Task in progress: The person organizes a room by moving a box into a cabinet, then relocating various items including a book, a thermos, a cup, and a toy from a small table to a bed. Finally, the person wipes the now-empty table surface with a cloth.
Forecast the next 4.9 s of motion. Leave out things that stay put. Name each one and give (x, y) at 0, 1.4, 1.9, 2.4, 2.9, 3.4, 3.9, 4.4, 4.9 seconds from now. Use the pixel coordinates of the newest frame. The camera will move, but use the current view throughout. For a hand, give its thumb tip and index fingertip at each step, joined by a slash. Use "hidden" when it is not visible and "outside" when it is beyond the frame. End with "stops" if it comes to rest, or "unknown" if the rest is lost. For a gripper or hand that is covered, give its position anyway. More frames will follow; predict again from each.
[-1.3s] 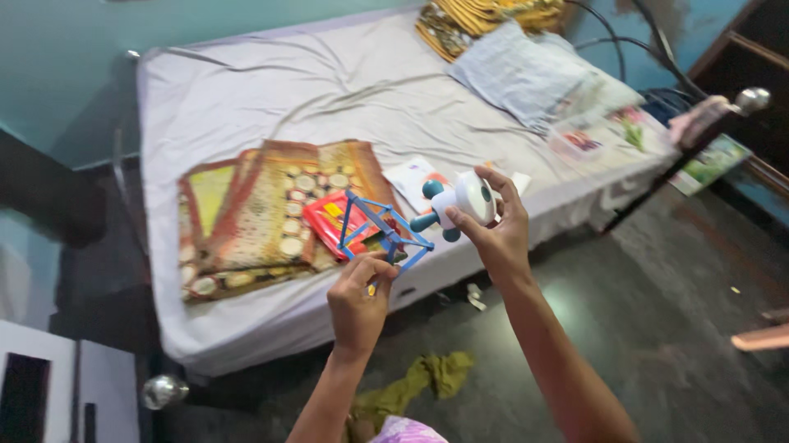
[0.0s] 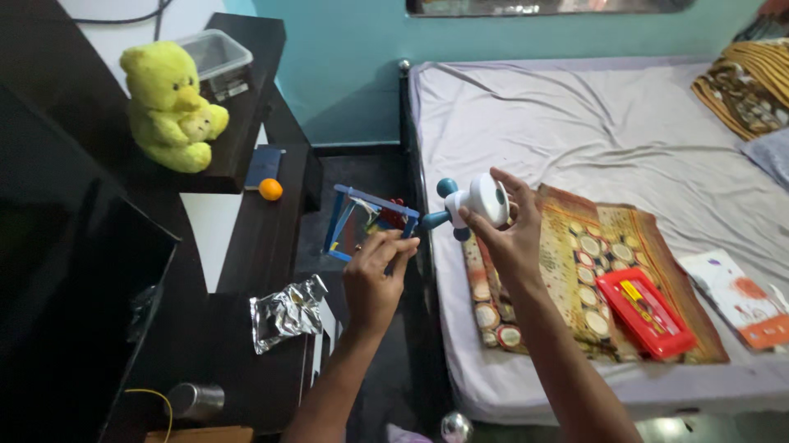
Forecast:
blue stick-frame craft model: (370, 228) (236, 29) (222, 4) (222, 4) (222, 4) hidden hidden hidden hidden
white and teal toy figure: (475, 206) (316, 34) (253, 27) (232, 30) (232, 30) hidden hidden hidden hidden
left hand: (415, 247)/(412, 240) (263, 48)/(245, 30) (277, 64)/(243, 42) (279, 74)/(264, 58) (332, 93)/(330, 94) (486, 189)/(484, 180) outside unknown
right hand: (459, 210)/(492, 169) (308, 41)/(322, 17) (248, 41)/(249, 12) (252, 44)/(251, 11) (340, 87)/(338, 84) (497, 177)/(496, 169) outside unknown

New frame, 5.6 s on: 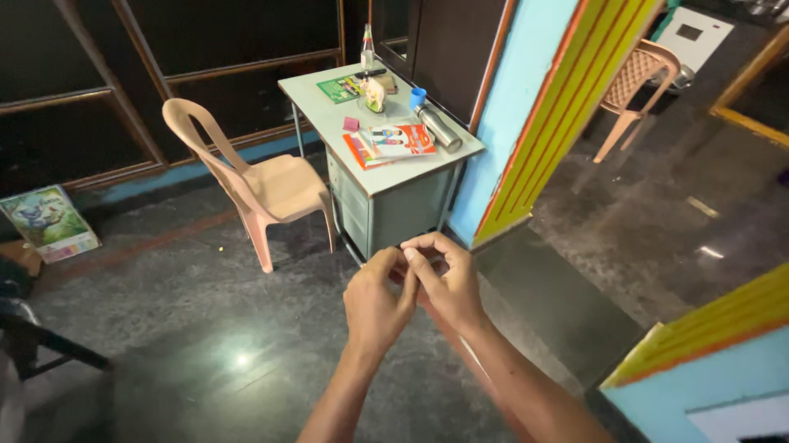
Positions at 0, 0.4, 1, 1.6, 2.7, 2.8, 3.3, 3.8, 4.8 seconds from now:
steel thermos bottle: (439, 128) (439, 128) (439, 128) (433, 123) (438, 105) (436, 102) (435, 92) (404, 98) (395, 103)
small pink box: (351, 123) (351, 123) (351, 123) (351, 123) (372, 118) (375, 117) (354, 113) stops
blue plastic cup: (418, 97) (418, 97) (418, 97) (418, 97) (418, 97) (418, 97) (418, 97) (418, 97) (386, 113)
left hand: (417, 264)/(406, 266) (401, 171)/(395, 172) (393, 127)/(390, 128) (392, 133)/(382, 124) (368, 122)/(368, 116) (372, 121)/(371, 115) (365, 129)/(355, 114) (417, 100)/(400, 98) (399, 108)/(389, 95)
right hand: (410, 252)/(406, 249) (398, 165)/(395, 166) (394, 119)/(395, 118) (425, 128)/(425, 115) (430, 102)/(441, 97) (429, 99)/(440, 92) (426, 91)/(437, 83) (411, 86)/(406, 91) (400, 114)/(391, 110)

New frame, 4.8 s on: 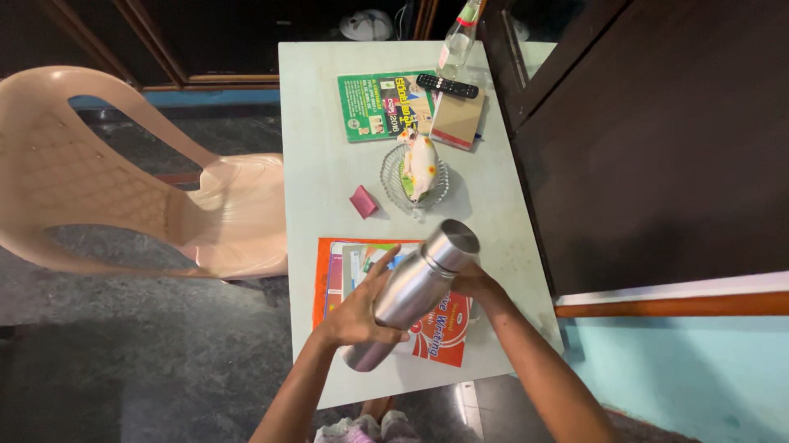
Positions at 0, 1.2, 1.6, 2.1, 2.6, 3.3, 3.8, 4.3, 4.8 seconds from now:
steel thermos bottle: (411, 295) (379, 273) (375, 278) (370, 282) (364, 291) (177, 367) outside outside outside
blue plastic cup: (404, 261) (341, 266) (337, 269) (333, 273) (326, 280) (166, 342) outside outside outside
stack of orange workbooks: (394, 304) (399, 291) (400, 293) (399, 295) (393, 303) (351, 332) (106, 415) outside outside
left hand: (403, 339)/(409, 265) (394, 304)/(352, 268) (389, 309)/(353, 271) (389, 309)/(350, 276) (382, 322)/(347, 282) (252, 374)/(203, 334) outside outside outside
right hand: (430, 274)/(422, 248) (436, 268)/(475, 241) (441, 269)/(450, 266) (443, 280)/(448, 266) (444, 295)/(464, 287) (395, 333)/(406, 307) (137, 415)/(161, 371) outside outside

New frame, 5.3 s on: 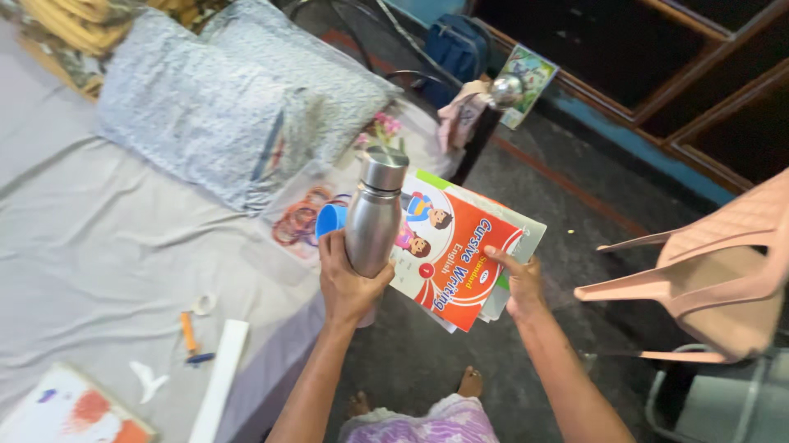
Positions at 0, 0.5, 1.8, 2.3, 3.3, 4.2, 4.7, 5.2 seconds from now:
steel thermos bottle: (374, 224) (225, 215) (401, 157) (390, 170) stops
blue plastic cup: (330, 221) (180, 213) (358, 154) (354, 165) (354, 172) stops
stack of orange workbooks: (454, 251) (327, 184) (305, 220) stops
left hand: (391, 264)/(349, 232) (259, 252)/(195, 227) (393, 162)/(369, 147) (376, 188)/(363, 179) (481, 130)/(477, 131) outside outside outside
right hand: (489, 254)/(494, 237) (360, 190)/(369, 173) (392, 196)/(404, 165) (394, 200)/(407, 172) (483, 132)/(477, 130) outside outside outside

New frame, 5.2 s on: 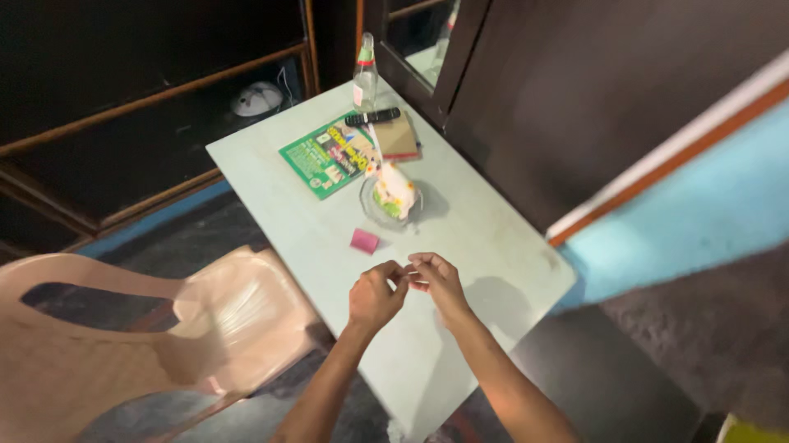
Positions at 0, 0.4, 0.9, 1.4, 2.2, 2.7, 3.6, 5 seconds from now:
glass dish with toy cow: (392, 194) (394, 192) (393, 207) (403, 202) (291, 345) outside outside outside
left hand: (405, 281)/(403, 278) (408, 205)/(371, 206) (399, 184)/(359, 199) (415, 184)/(376, 192) (296, 351)/(249, 347) outside outside unknown
right hand: (418, 262)/(411, 262) (434, 215)/(432, 208) (419, 212)/(412, 208) (432, 209)/(428, 201) (342, 340)/(336, 326) outside outside outside

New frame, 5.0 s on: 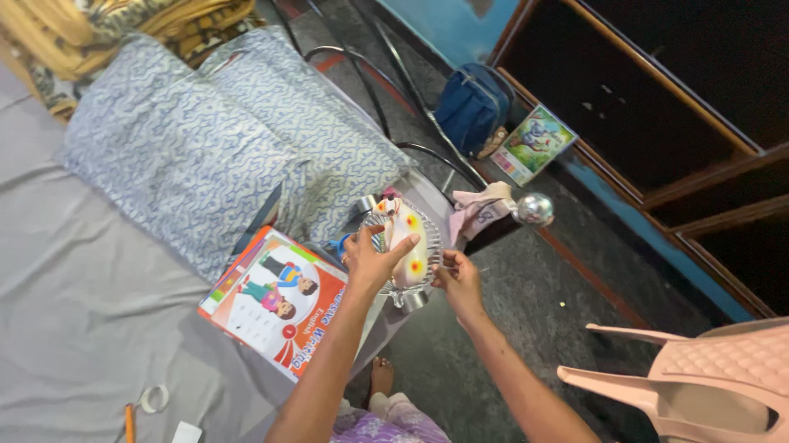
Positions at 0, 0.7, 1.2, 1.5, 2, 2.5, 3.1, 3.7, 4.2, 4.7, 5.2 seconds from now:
glass dish with toy cow: (402, 249) (300, 297) (293, 300) (291, 303) (291, 303) hidden hidden hidden hidden hidden hidden
left hand: (415, 243)/(377, 230) (298, 294)/(279, 279) (291, 286)/(264, 264) (336, 297)/(331, 286) (584, 409)/(575, 402) outside outside outside outside outside outside
right hand: (434, 266)/(435, 254) (335, 318)/(339, 308) (338, 314)/(349, 301) (352, 297)/(357, 289) (571, 396)/(570, 386) outside outside outside outside outside outside

